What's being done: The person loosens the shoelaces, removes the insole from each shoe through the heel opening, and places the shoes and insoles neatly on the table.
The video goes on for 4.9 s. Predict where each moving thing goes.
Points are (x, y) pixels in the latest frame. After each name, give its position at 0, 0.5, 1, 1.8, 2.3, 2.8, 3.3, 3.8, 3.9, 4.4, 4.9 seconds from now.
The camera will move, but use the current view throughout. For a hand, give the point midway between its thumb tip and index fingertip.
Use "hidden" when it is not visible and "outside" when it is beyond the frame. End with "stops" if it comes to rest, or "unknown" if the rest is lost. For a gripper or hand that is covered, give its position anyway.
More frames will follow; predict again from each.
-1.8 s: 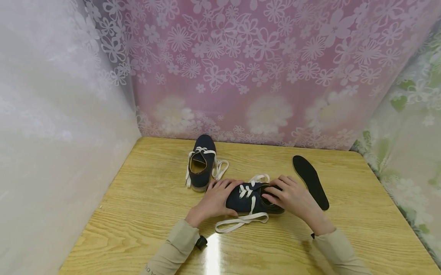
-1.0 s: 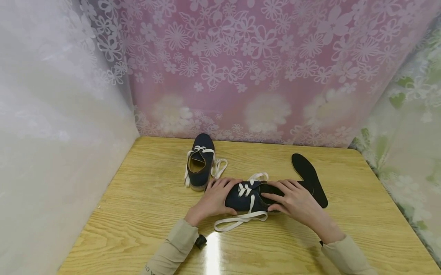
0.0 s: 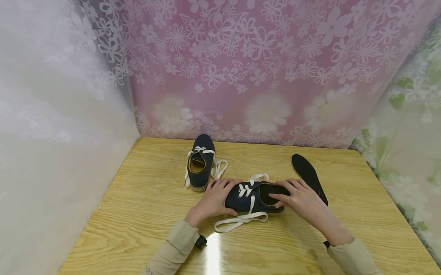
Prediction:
black insole: (282, 191) (283, 192) (288, 190) (306, 182) (303, 171) (289, 184) (288, 188) (286, 177) stops
right hand: (276, 199) (277, 200) (283, 197) (301, 185) (298, 172) (288, 187) (286, 193) (283, 181) (282, 179) (279, 174) (258, 171)

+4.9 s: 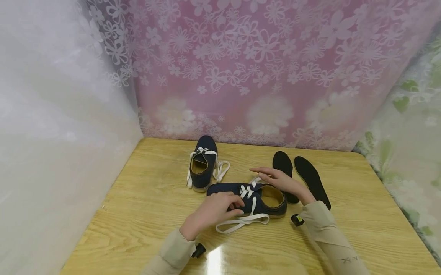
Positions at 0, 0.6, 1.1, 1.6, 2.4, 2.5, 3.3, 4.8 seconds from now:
navy sneaker with white laces: (249, 199) (249, 199) (250, 202) (254, 206) (243, 205) (243, 205) (242, 204) (195, 169)
left hand: (247, 209) (249, 228) (242, 231) (245, 221) (233, 195) (232, 194) (238, 199) (189, 165)
right hand: (259, 173) (257, 181) (264, 185) (269, 191) (261, 194) (260, 194) (256, 199) (209, 165)

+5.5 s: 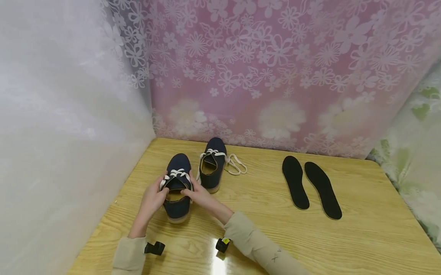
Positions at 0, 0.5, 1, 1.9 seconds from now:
navy sneaker with white laces: (178, 186) (179, 183) (184, 174) (189, 163)
left hand: (172, 179) (174, 177) (179, 168) (187, 157)
right hand: (191, 179) (192, 176) (203, 163) (237, 167)

